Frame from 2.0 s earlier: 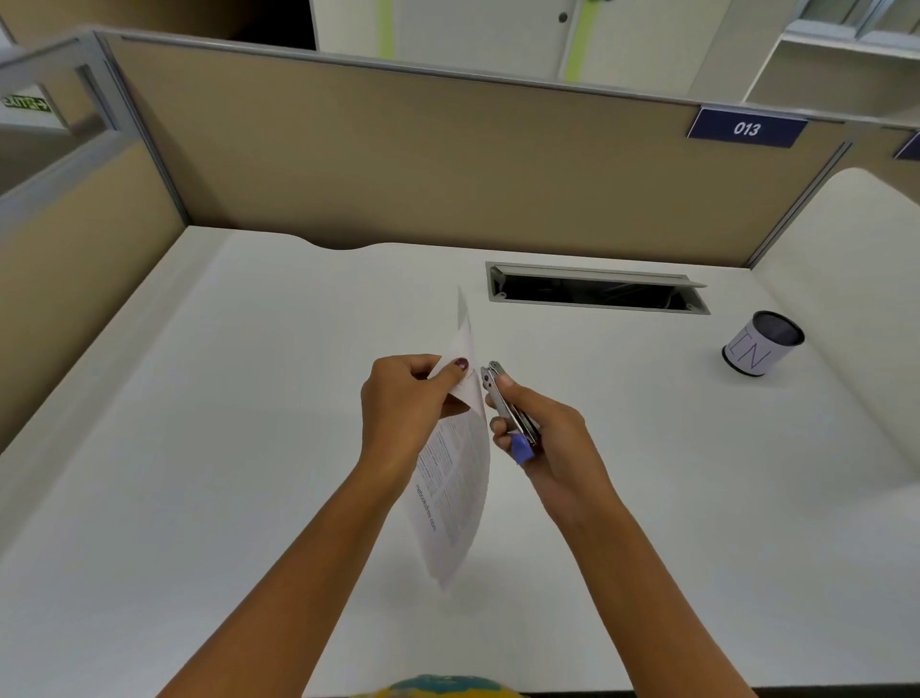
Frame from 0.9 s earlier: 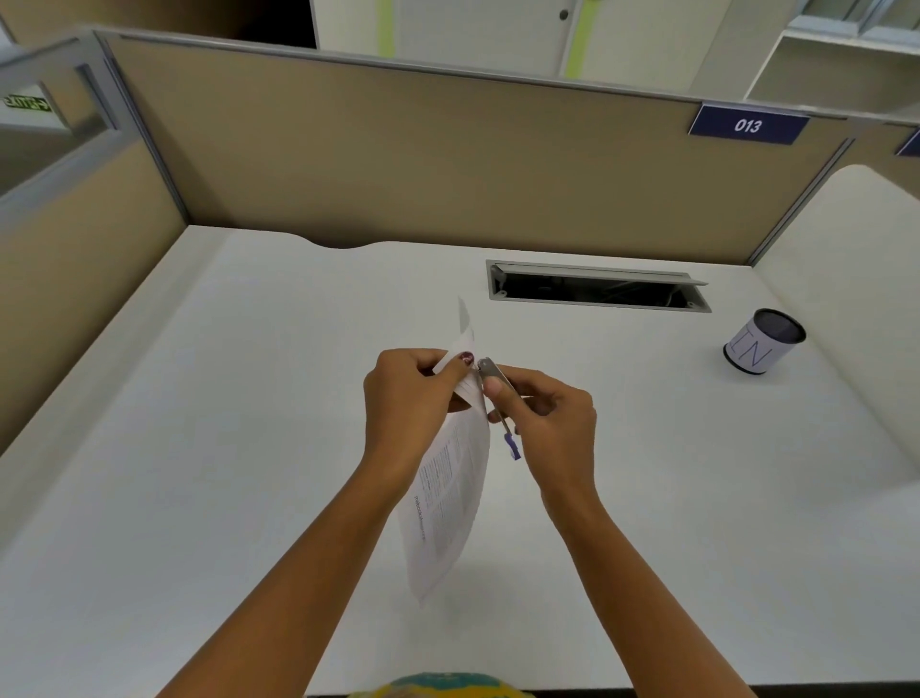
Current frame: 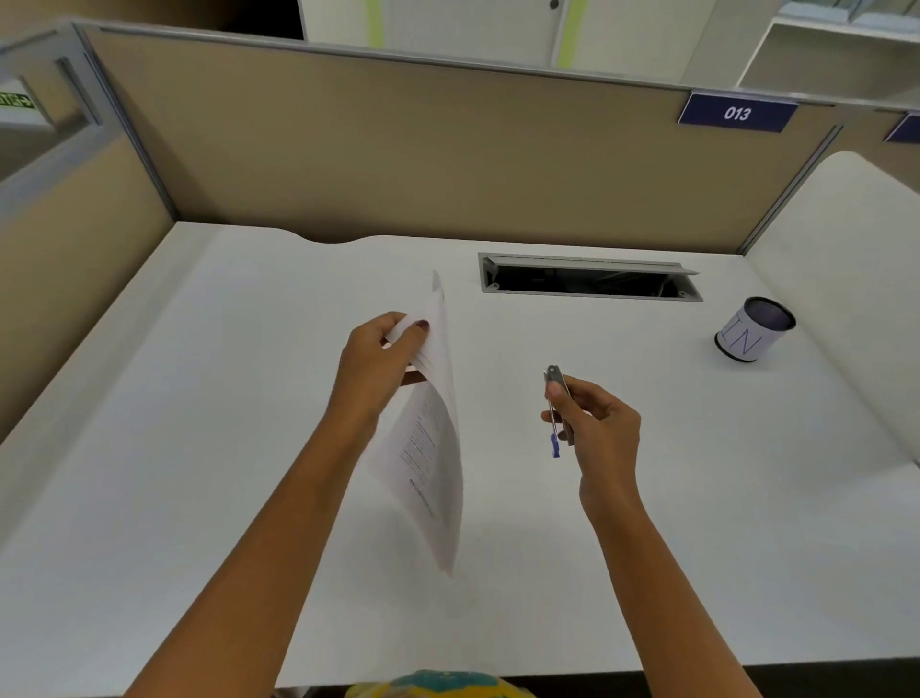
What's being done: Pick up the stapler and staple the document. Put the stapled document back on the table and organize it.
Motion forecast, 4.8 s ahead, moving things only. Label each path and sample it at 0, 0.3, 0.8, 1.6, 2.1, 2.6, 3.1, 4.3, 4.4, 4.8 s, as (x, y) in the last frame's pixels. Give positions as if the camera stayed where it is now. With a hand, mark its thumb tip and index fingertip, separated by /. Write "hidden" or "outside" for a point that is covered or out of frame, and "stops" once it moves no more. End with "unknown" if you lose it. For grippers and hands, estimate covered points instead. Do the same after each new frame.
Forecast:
printed paper document: (428, 429) (423, 368) (455, 323) (425, 429) stops
silver stapler with blue tips: (558, 410) (560, 418) (556, 442) (541, 477) (544, 482) (551, 481) (559, 489) stops
left hand: (420, 322)/(424, 324) (374, 298)/(389, 290) (397, 302)/(410, 294) (335, 468)/(332, 471) (327, 477)/(302, 459) (377, 483)/(324, 454) (375, 486)/(325, 455) (403, 477)/(372, 440) (422, 468)/(397, 430) (538, 434)/(516, 397)
right hand: (550, 380)/(554, 375) (555, 392)/(557, 389) (555, 419)/(559, 418) (543, 457)/(548, 459) (548, 468)/(556, 470) (558, 479)/(561, 470) (486, 529)/(482, 530) (527, 505)/(531, 507) (543, 495)/(550, 493) (636, 464)/(627, 453)

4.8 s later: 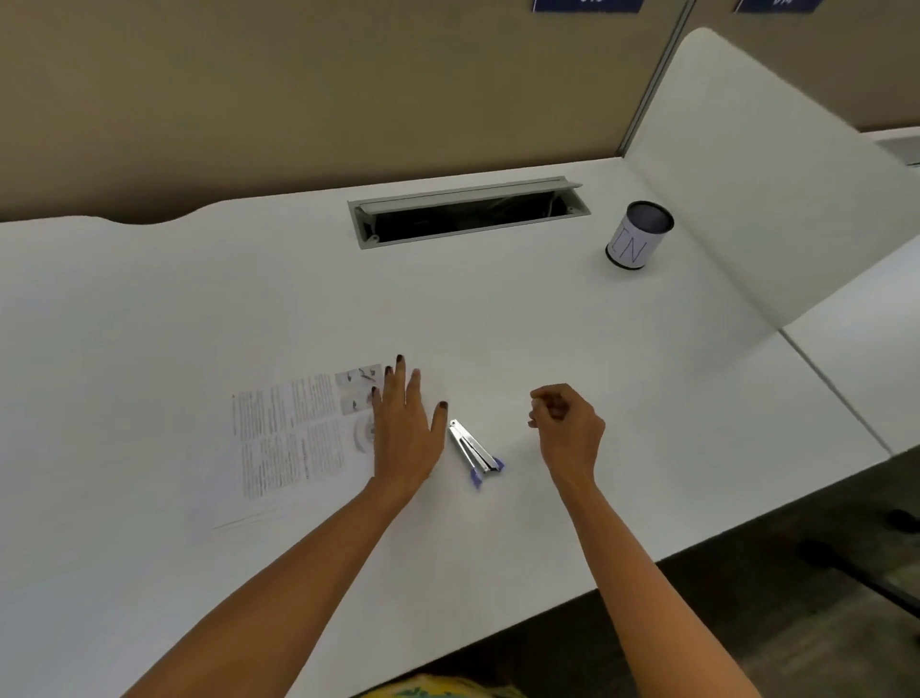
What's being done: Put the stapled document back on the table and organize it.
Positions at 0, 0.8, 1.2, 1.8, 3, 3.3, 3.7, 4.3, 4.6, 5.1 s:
printed paper document: (305, 435) (305, 435) (305, 435) (305, 435) (305, 435) (326, 437) (318, 435) (311, 392) (288, 350) (314, 394)
left hand: (442, 400)/(413, 366) (535, 396)/(497, 339) (537, 393)/(499, 336) (523, 378)/(499, 334) (333, 485)/(278, 441) (333, 488)/(280, 442) (335, 487)/(280, 439) (265, 426)/(254, 411) (232, 400)/(214, 385) (219, 419)/(226, 413)
right hand: (544, 407)/(533, 398) (671, 231)/(666, 222) (683, 203)/(672, 194) (622, 232)/(616, 226) (346, 415)/(358, 357) (352, 417)/(364, 367) (357, 424)/(366, 412) (355, 442)/(372, 399) (375, 406)/(388, 385) (387, 405)/(405, 384)

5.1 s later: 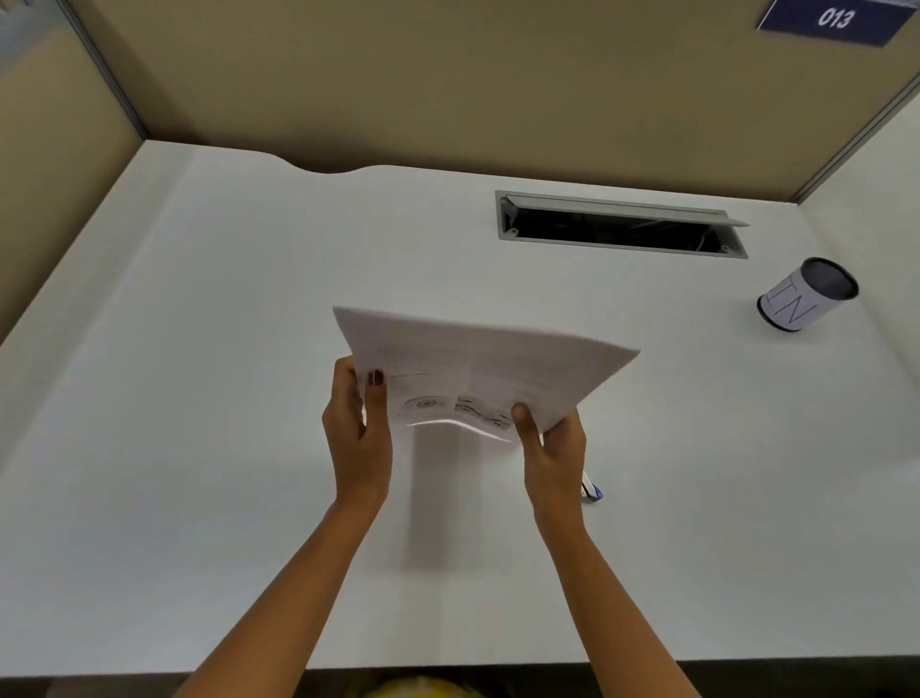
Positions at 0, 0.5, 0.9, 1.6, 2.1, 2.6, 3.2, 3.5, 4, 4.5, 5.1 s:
printed paper document: (463, 373) (469, 375) (467, 391) (439, 431) (452, 388) (436, 391) (485, 375) (442, 383) (422, 385) (410, 379) (419, 381)
silver stapler with blue tips: (589, 486) (589, 486) (589, 486) (589, 486) (589, 486) (589, 486) (589, 486) (589, 486) (589, 486) (582, 456) (638, 443)
left hand: (376, 371)/(385, 368) (386, 394)/(392, 385) (391, 386)/(394, 377) (406, 360)/(420, 362) (342, 372)/(335, 355) (329, 396)/(320, 377) (344, 384)/(340, 376) (448, 426)/(431, 393) (437, 434)/(416, 398) (426, 431)/(402, 390) (430, 437)/(411, 393)
right hand: (518, 403)/(535, 386) (515, 425)/(533, 405) (517, 434)/(524, 413) (536, 412)/(533, 395) (551, 415)/(551, 397) (527, 428)/(530, 414) (547, 431)/(552, 423) (511, 441)/(517, 426) (550, 486)/(597, 459) (573, 466)/(560, 468) (613, 429)/(608, 434)

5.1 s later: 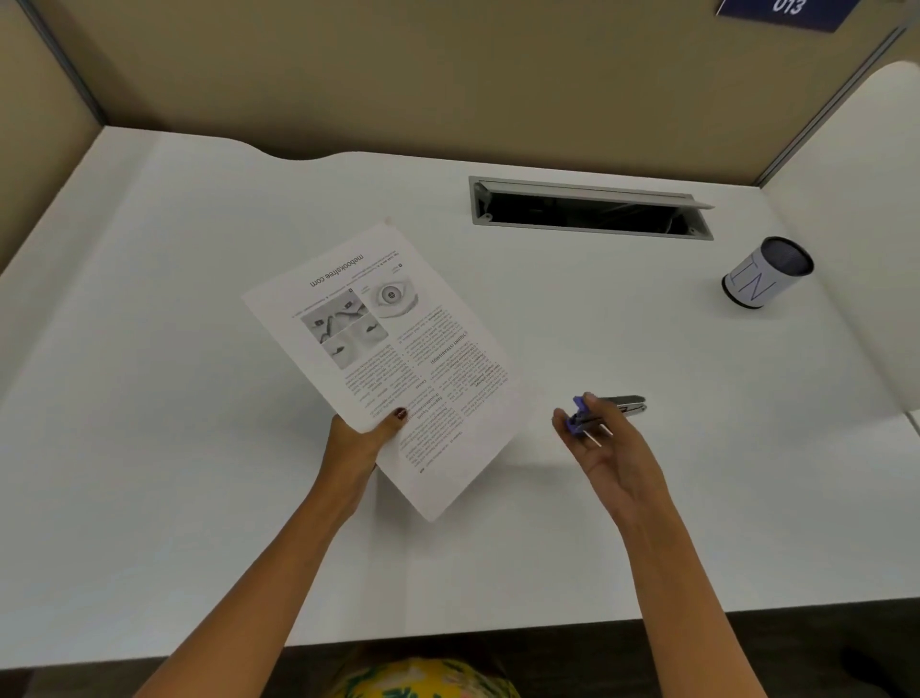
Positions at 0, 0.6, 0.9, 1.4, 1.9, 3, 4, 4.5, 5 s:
printed paper document: (392, 360) (399, 363) (399, 364) (412, 357) (409, 360) (411, 354) (405, 354) (402, 356) (410, 348)
silver stapler with blue tips: (605, 412) (615, 398) (614, 387) (581, 383) (582, 401) (575, 403) (614, 402) (602, 430) (603, 443)
left hand: (406, 415)/(386, 373) (404, 420)/(387, 374) (404, 419)/(386, 374) (416, 416)/(402, 371) (411, 417)/(399, 377) (409, 412)/(396, 371) (408, 407)/(392, 366) (406, 408)/(389, 369) (417, 399)/(396, 358)
right hand: (582, 401)/(577, 404) (611, 398)/(594, 387) (601, 377)/(584, 385) (550, 371)/(552, 376) (562, 385)/(552, 402) (554, 389)/(552, 408) (606, 387)/(610, 420) (590, 426)/(617, 440) (510, 413)/(504, 403)

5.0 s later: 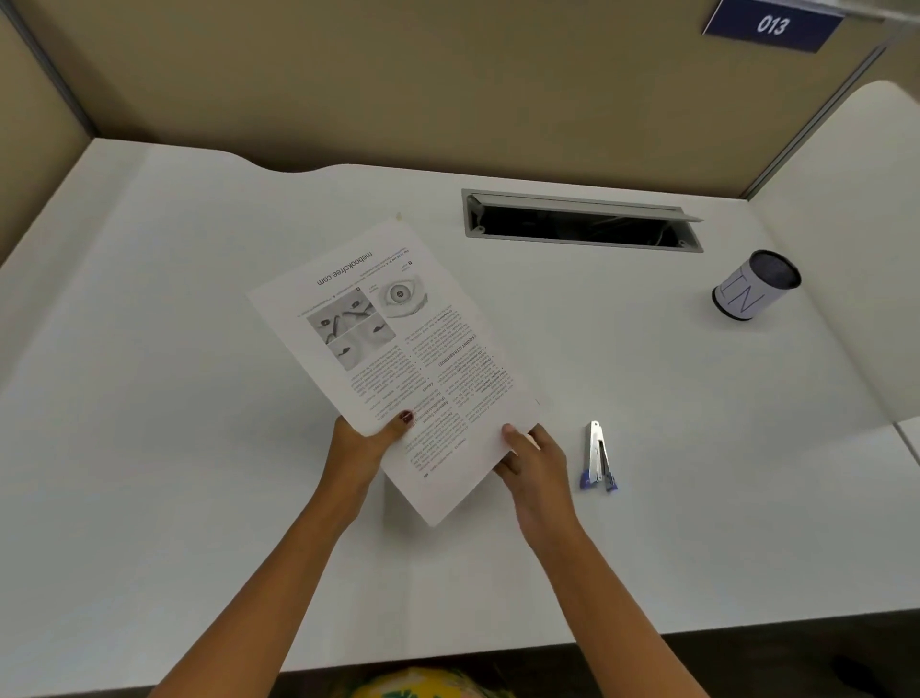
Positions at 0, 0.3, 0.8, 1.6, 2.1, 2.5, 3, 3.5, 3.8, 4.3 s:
printed paper document: (402, 364) (436, 361) (434, 395) (432, 314) (424, 296) (418, 239) (404, 213) stops
left hand: (410, 416)/(389, 375) (354, 392)/(353, 370) (400, 345)/(400, 325) (366, 316)/(372, 317) (352, 342)/(348, 329) (349, 280)/(349, 269) (348, 247)/(345, 239) (361, 245)/(338, 226) (380, 270)/(366, 244) (382, 258)/(359, 229)
right hand: (504, 429)/(498, 419) (546, 394)/(544, 375) (528, 303)/(515, 308) (487, 373)/(489, 357) (485, 336)/(486, 328) (476, 283)/(477, 274) (457, 245)/(461, 238) (450, 244)/(455, 231) (424, 266)/(442, 240) (426, 256)/(448, 229)

